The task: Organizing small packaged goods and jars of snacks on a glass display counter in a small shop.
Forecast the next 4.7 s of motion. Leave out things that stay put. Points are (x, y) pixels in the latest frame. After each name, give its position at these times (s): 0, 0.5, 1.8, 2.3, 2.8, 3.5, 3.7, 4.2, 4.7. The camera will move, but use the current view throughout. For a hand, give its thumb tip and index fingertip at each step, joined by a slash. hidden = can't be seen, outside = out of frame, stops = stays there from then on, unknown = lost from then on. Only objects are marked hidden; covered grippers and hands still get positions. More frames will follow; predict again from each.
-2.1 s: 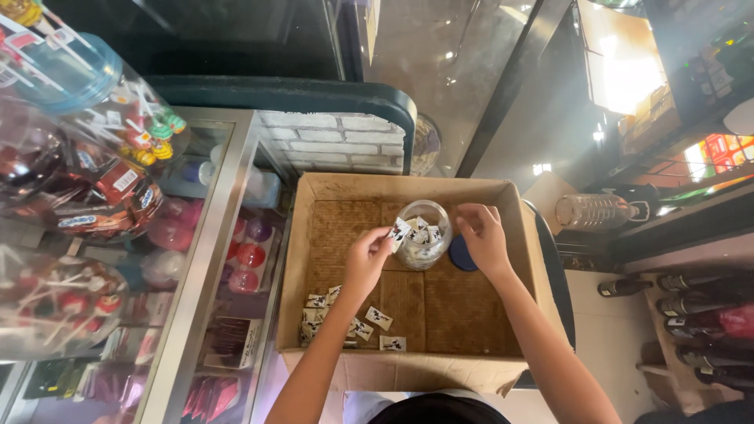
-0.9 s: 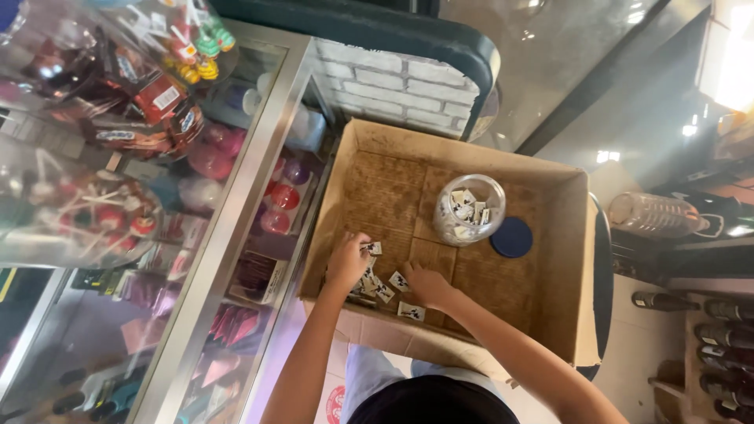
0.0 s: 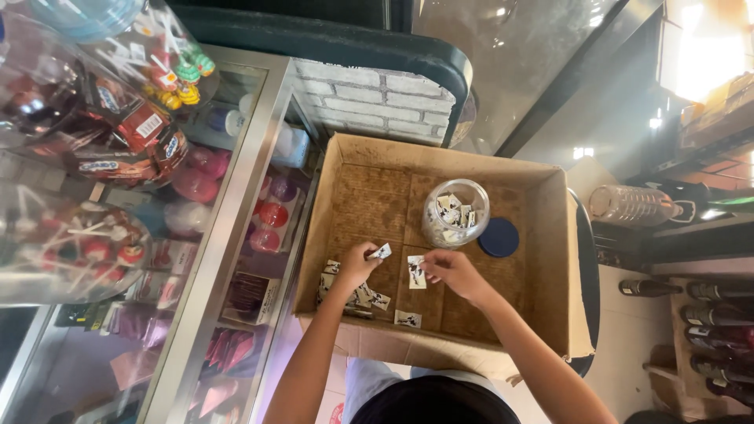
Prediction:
cow-print candy packet: (416, 271) (475, 195) hidden hidden hidden hidden hidden hidden hidden
cow-print candy packet: (379, 252) (384, 229) hidden hidden hidden hidden hidden hidden hidden
small bunch of cow-print candy packets: hidden hidden hidden hidden (348, 273) (232, 291) (157, 302) outside outside
cow-print candy packet: hidden hidden hidden hidden (375, 272) (290, 256) (238, 258) outside outside
left hand: (381, 259)/(380, 253) (384, 238)/(382, 229) (375, 229)/(374, 219) (366, 269)/(351, 263) (349, 278)/(345, 270) (243, 318)/(224, 291) (180, 330)/(150, 306) outside outside
right hand: (424, 266)/(422, 268) (489, 189)/(491, 186) (443, 244)/(438, 238) (371, 312)/(373, 282) (382, 274)/(381, 268) (307, 255)/(297, 244) (258, 255)/(244, 242) (38, 334)/(8, 309) outside

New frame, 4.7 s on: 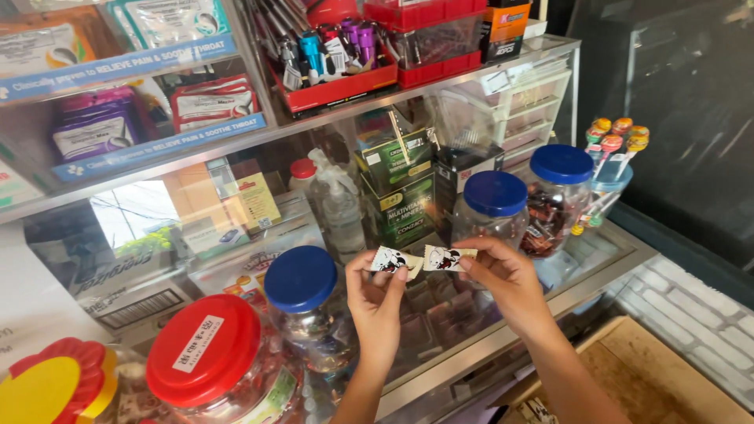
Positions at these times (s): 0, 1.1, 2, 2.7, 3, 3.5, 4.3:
small bunch of cow-print candy packets: (395, 261) (443, 312) (477, 360) (469, 371) (465, 358) (460, 340) (409, 290)
cow-print candy packet: (448, 258) (452, 302) hidden hidden hidden hidden hidden
large handful of cow-print candy packets: hidden hidden (535, 396) (542, 383) (545, 379) (578, 345) (431, 272)
left hand: (401, 272)/(380, 256) (447, 323)/(439, 325) (483, 368)/(485, 358) (477, 376)/(478, 370) (471, 362)/(474, 354) (466, 343)/(471, 335) (419, 299)/(395, 280)
right hand: (468, 262)/(460, 248) (457, 308)/(453, 304) (545, 382)/(544, 377) (516, 398)/(528, 379) (532, 385)/(533, 370) (569, 342)/(565, 334) (419, 269)/(426, 259)

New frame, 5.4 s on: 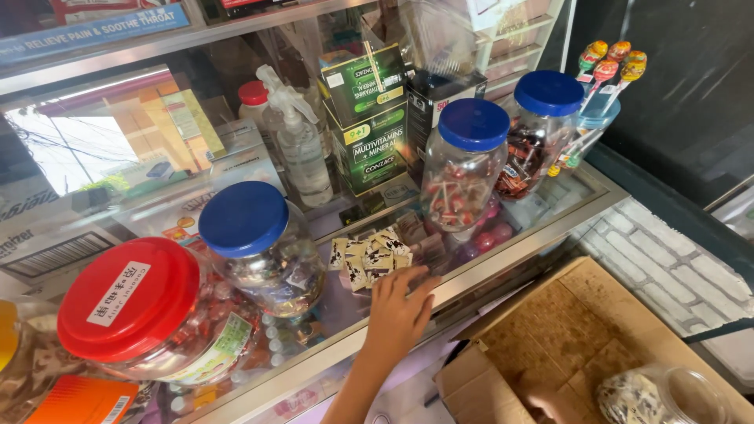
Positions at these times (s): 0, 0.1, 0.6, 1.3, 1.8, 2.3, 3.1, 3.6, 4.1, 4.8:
clear open plastic candy jar: (654, 399) (654, 399) (654, 399) (654, 399) (654, 399) (654, 399) (623, 358) (398, 313) (280, 283) (293, 264)
handful of cow-print candy packets: hidden hidden hidden (517, 322) (414, 227) (415, 237) (415, 237) hidden hidden hidden
left hand: (429, 298)/(436, 279) (434, 305)/(442, 287) (430, 309)/(439, 293) (416, 303)/(422, 288) (430, 301)/(422, 269) (436, 297)/(422, 265) (436, 298)/(425, 263) (408, 294)/(378, 247) (421, 287)/(395, 247) (412, 336)/(415, 307)
right hand: (515, 397)/(519, 393) (505, 401)/(508, 397) (468, 373)/(469, 369) (512, 318)/(513, 316) (407, 241)/(418, 218) (491, 260)/(487, 239) (628, 373)/(638, 372) (482, 312)/(495, 284) (381, 255)/(396, 230) (357, 258)/(363, 233)

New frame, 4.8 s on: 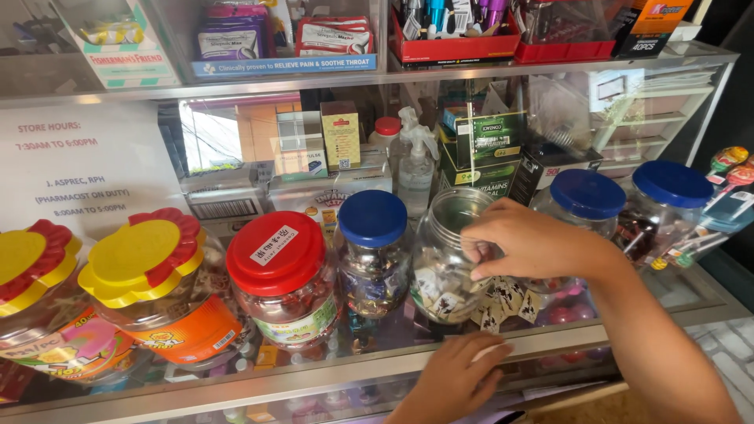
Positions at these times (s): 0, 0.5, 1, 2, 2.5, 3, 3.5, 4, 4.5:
clear open plastic candy jar: (452, 259) (421, 309) (448, 284) (450, 248) (444, 227) stops
cow-print candy packet: hidden hidden hidden hidden hidden hidden (509, 251) (511, 254) (521, 267)
left hand: (498, 376)/(508, 347) (454, 373)/(405, 342) (405, 306)/(408, 274) (456, 345)/(473, 325) (470, 331)/(473, 308) (488, 353)/(471, 331) (497, 374)/(496, 330) (469, 301)/(472, 294) (444, 248)/(452, 233)
right hand: (475, 280)/(483, 261) (448, 347)/(452, 322) (450, 307)/(459, 285) (434, 257)/(438, 216) (496, 304)/(494, 285) (495, 289)/(494, 278) (531, 255)/(523, 251) (535, 256)/(528, 249) (545, 268)/(540, 258)

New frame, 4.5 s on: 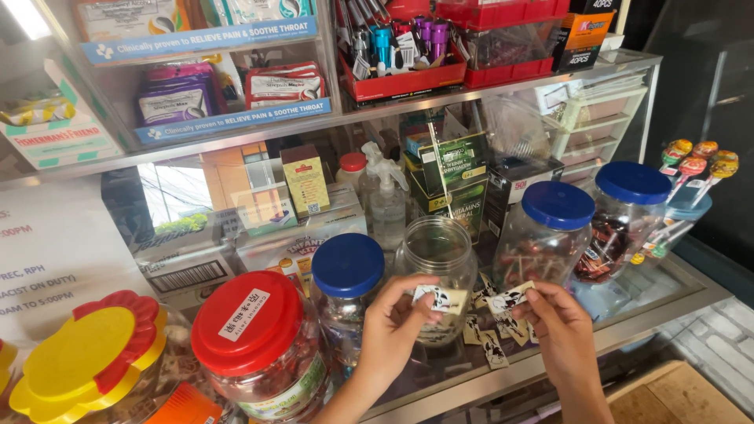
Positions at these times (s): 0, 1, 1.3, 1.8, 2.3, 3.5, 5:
cow-print candy packet: (510, 298) (440, 233) hidden hidden hidden hidden hidden
cow-print candy packet: hidden hidden hidden hidden (486, 319) (425, 225) hidden
left hand: (430, 299)/(435, 281) (392, 243)/(405, 214) (437, 318)/(450, 304) (486, 378)/(481, 340) (476, 376)/(474, 360) (379, 294)/(380, 284) (483, 325)/(487, 312)
right hand: (535, 296)/(527, 285) (447, 217)/(448, 201) (481, 232)/(481, 218) (493, 332)/(494, 305) (489, 334)/(489, 307) (437, 246)/(444, 228) (499, 313)/(491, 298)

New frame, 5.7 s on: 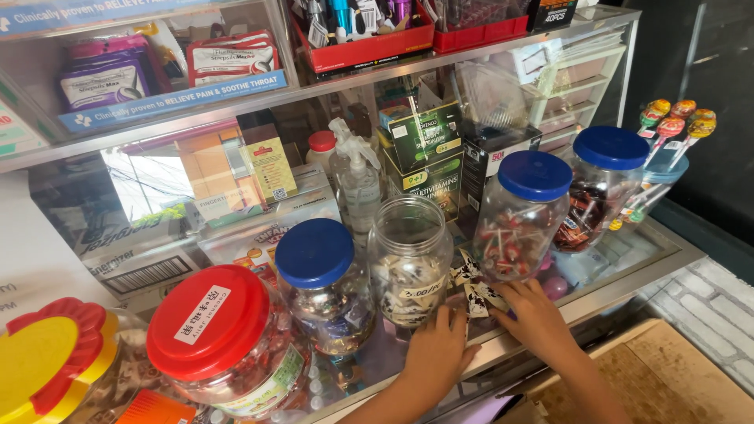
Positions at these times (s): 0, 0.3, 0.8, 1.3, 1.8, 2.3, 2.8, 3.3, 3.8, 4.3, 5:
cow-print candy packet: hidden hidden (487, 262) (493, 223) (444, 225) (428, 228) (421, 240) hidden hidden hidden hidden
cow-print candy packet: hidden hidden hidden (382, 245) (357, 259) (345, 262) (380, 250) (406, 233) hidden hidden hidden
left hand: (476, 350)/(461, 306) (456, 340)/(457, 306) (464, 343)/(458, 336) (379, 261)/(374, 260) (356, 271)/(353, 257) (325, 262)/(331, 246) (358, 242)/(361, 225) (397, 217)/(399, 197) (448, 295)/(450, 286) (472, 332)/(472, 305) (476, 349)/(492, 321)
right hand: (495, 310)/(493, 280) (485, 300)/(485, 279) (500, 266)/(485, 256) (509, 230)/(505, 206) (465, 226)/(462, 204) (447, 231)/(444, 212) (443, 238)/(439, 220) (482, 234)/(477, 220) (462, 294)/(452, 272) (466, 284)/(460, 259) (467, 287)/(464, 254)

